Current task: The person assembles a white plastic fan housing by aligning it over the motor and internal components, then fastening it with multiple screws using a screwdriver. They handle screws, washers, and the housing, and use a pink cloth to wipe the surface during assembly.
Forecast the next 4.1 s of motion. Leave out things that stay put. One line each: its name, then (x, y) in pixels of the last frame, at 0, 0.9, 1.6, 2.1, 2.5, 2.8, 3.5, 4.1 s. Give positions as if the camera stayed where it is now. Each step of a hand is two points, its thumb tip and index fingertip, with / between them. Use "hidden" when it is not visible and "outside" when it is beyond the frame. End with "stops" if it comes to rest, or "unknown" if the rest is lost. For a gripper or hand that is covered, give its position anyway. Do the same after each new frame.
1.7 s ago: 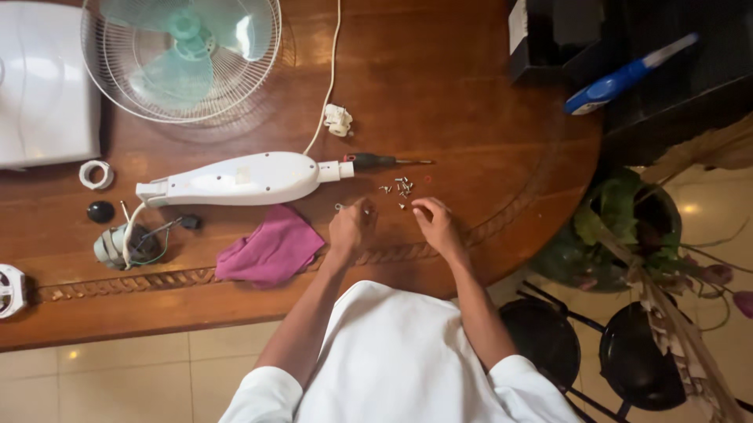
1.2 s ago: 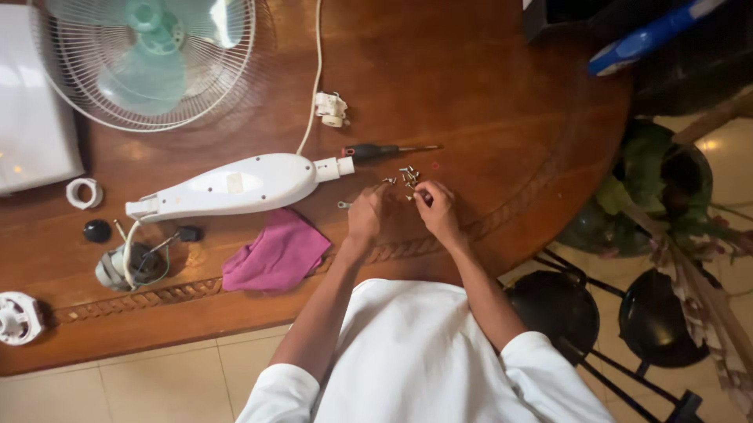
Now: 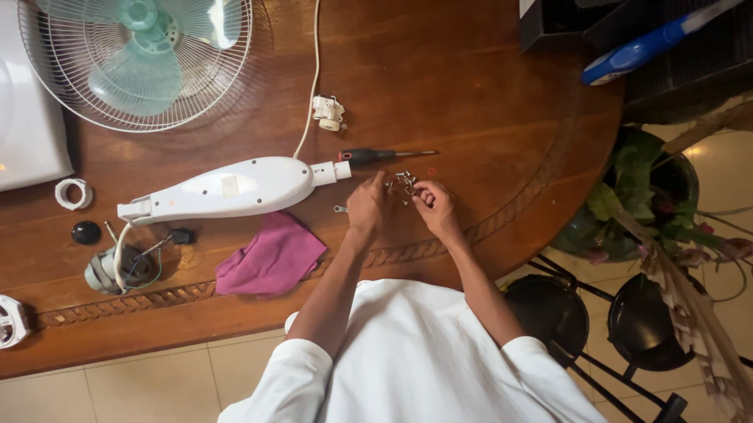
small silver screw: hidden hidden hidden (391, 199) (396, 244) (383, 251) (297, 259) (215, 237)
left hand: (392, 189)/(387, 176) (397, 192)/(389, 180) (394, 181)/(393, 176) (391, 221)/(395, 218) (386, 252)/(390, 251) (376, 265)/(377, 252) (287, 272)/(288, 264) (214, 245)/(213, 237)
right hand: (414, 198)/(416, 187) (413, 201)/(414, 189) (412, 200)/(413, 190) (405, 209)/(398, 198) (405, 242)/(399, 240) (393, 243)/(386, 242) (306, 254)/(300, 255) (247, 193)/(249, 182)

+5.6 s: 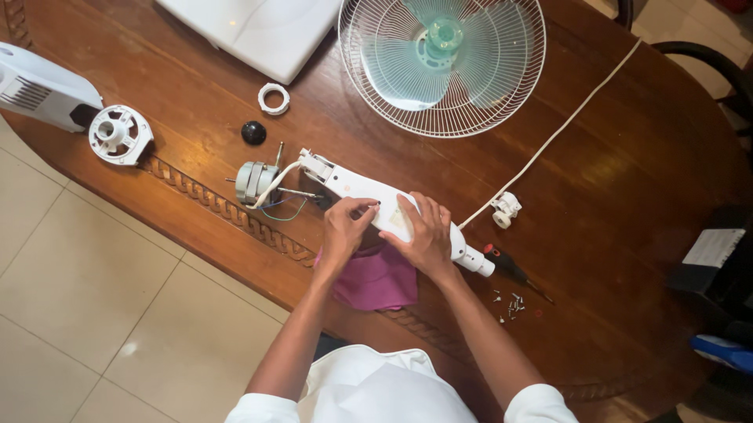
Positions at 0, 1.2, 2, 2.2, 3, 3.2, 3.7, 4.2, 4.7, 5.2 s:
white plastic fan housing: (393, 214) (395, 215) (402, 221) (409, 226) (428, 244) (428, 244) (428, 244) (428, 244) (408, 231) (389, 213)
left hand: (374, 208)/(373, 200) (380, 211)/(377, 205) (385, 211)/(380, 203) (393, 218)/(395, 207) (504, 317)/(516, 310) (511, 331)/(511, 323) (488, 327)/(488, 319) (473, 317)/(473, 309) (462, 266)/(465, 259) (438, 269)/(461, 225)
right hand: (381, 236)/(401, 196) (382, 237)/(401, 197) (447, 283)/(465, 253) (489, 318)/(508, 297) (538, 348)/(540, 344) (533, 346)/(537, 341) (517, 323)/(527, 320) (511, 309)/(516, 311) (505, 309)/(510, 308) (503, 304)/(506, 305)

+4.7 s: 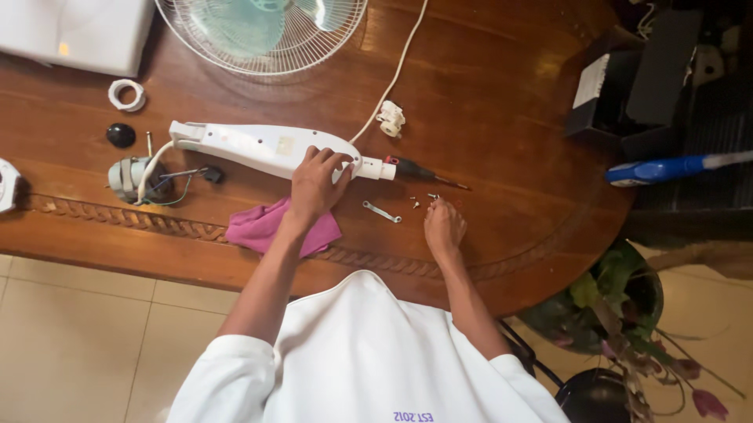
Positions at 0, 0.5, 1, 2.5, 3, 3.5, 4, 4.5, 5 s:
white plastic fan housing: (282, 150) (277, 150) (273, 149) (281, 143) (312, 168) stops
small silver screw: hidden (414, 200) (366, 167) hidden hidden hidden hidden hidden hidden
left hand: (350, 168)/(349, 160) (347, 189)/(348, 137) (336, 165)/(345, 140) (345, 164)/(349, 135) (407, 194)/(403, 150) (445, 217)/(455, 208) (454, 221)/(462, 212) (471, 218)/(477, 215) (481, 229)/(485, 231)
right hand: (430, 208)/(434, 206) (417, 199)/(422, 199) (367, 166)/(369, 171) (387, 201)/(387, 198) (454, 223)/(455, 222) (471, 240)/(473, 238) (471, 246)/(473, 244) (473, 241)/(473, 239) (514, 236)/(511, 230)

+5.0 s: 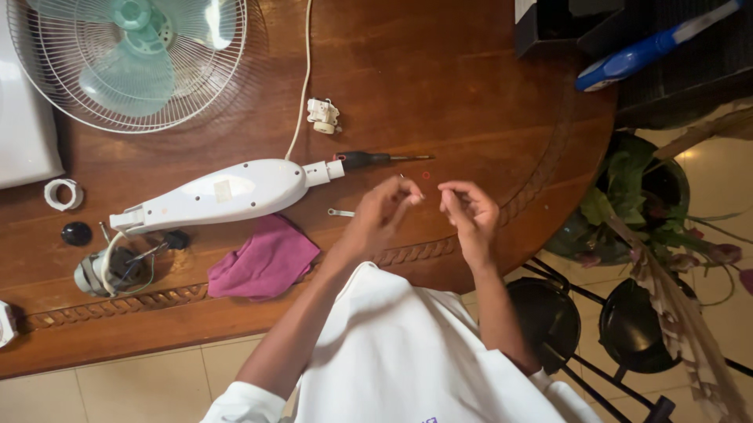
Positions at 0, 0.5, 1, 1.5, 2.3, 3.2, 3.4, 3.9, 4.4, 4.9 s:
white plastic fan housing: (226, 195) (226, 195) (226, 195) (226, 195) (226, 195) (226, 195) (226, 195) (207, 195) (225, 180) (215, 180)
small silver screw: hidden hidden (398, 191) (398, 189) (374, 226) (280, 251) (266, 259) (299, 264) (289, 219) (265, 160)
left hand: (408, 197)/(413, 197) (385, 193)/(387, 179) (368, 193)/(367, 188) (371, 207)/(368, 203) (362, 244)/(366, 226) (268, 271)/(253, 267) (254, 276)/(243, 273) (231, 202)/(214, 180) (256, 194)/(225, 155) (250, 199)/(219, 153)
right hand: (445, 193)/(441, 188) (420, 187)/(421, 186) (401, 182)/(401, 176) (403, 186)/(404, 183) (385, 226)/(381, 230) (288, 254)/(289, 251) (273, 264)/(277, 257) (303, 268)/(306, 262) (291, 223)/(295, 220) (268, 165)/(271, 159)

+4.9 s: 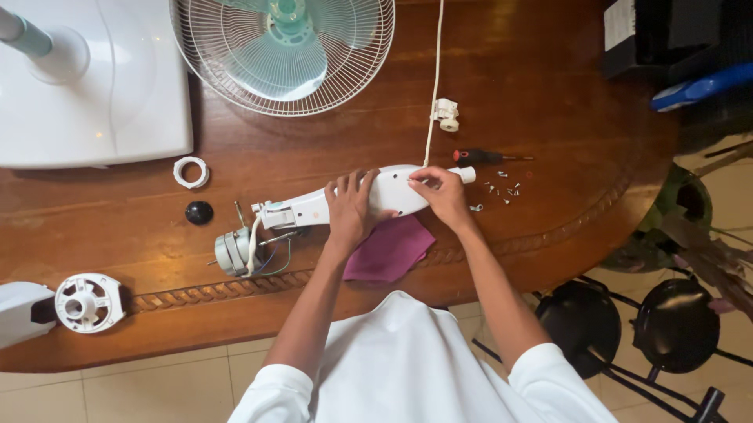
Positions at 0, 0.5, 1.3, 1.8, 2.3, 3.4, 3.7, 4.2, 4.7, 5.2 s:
left hand: (397, 216)/(375, 170) (395, 215)/(374, 170) (398, 212)/(376, 167) (397, 206)/(376, 153) (474, 220)/(480, 199) (478, 245)/(492, 225) stops
right hand: (411, 183)/(412, 177) (396, 183)/(399, 176) (400, 190)/(404, 182) (449, 256)/(449, 254) (484, 248)/(484, 246) (494, 242)/(496, 245) (496, 243)/(497, 245) (499, 245)/(501, 246) (510, 204)/(515, 202) (506, 216)/(504, 216)

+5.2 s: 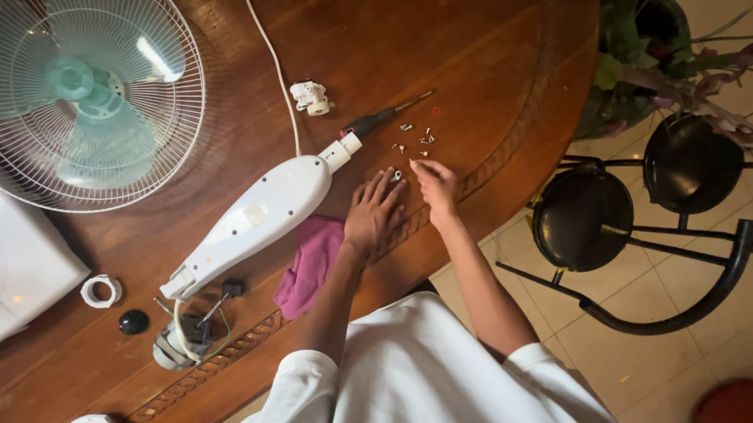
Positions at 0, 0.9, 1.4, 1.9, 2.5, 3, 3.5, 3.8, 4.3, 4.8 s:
white plastic fan housing: (260, 217) (260, 217) (260, 217) (260, 217) (260, 217) (260, 217) (253, 214) (252, 210) (251, 210) (241, 221)
small silver screw: (411, 161) (418, 186) (399, 172) (368, 203) (359, 234) (311, 228) (294, 197) (288, 193) (293, 194) hidden
left hand: (400, 209)/(402, 182) (412, 190)/(414, 182) (389, 174)/(395, 173) (363, 215)/(372, 207) (357, 246)/(358, 237) (307, 243)/(308, 234) (276, 226)/(272, 215) (280, 219)/(275, 202) (282, 220)/(281, 203) (280, 226)/(276, 211)
right hand: (414, 164)/(414, 164) (426, 188)/(425, 190) (425, 207)/(423, 206) (411, 227)/(411, 226) (387, 233)/(379, 225) (321, 228)/(316, 220) (297, 196)/(297, 192) (292, 195)/(291, 189) (295, 197)/(292, 190) (323, 209)/(318, 201)

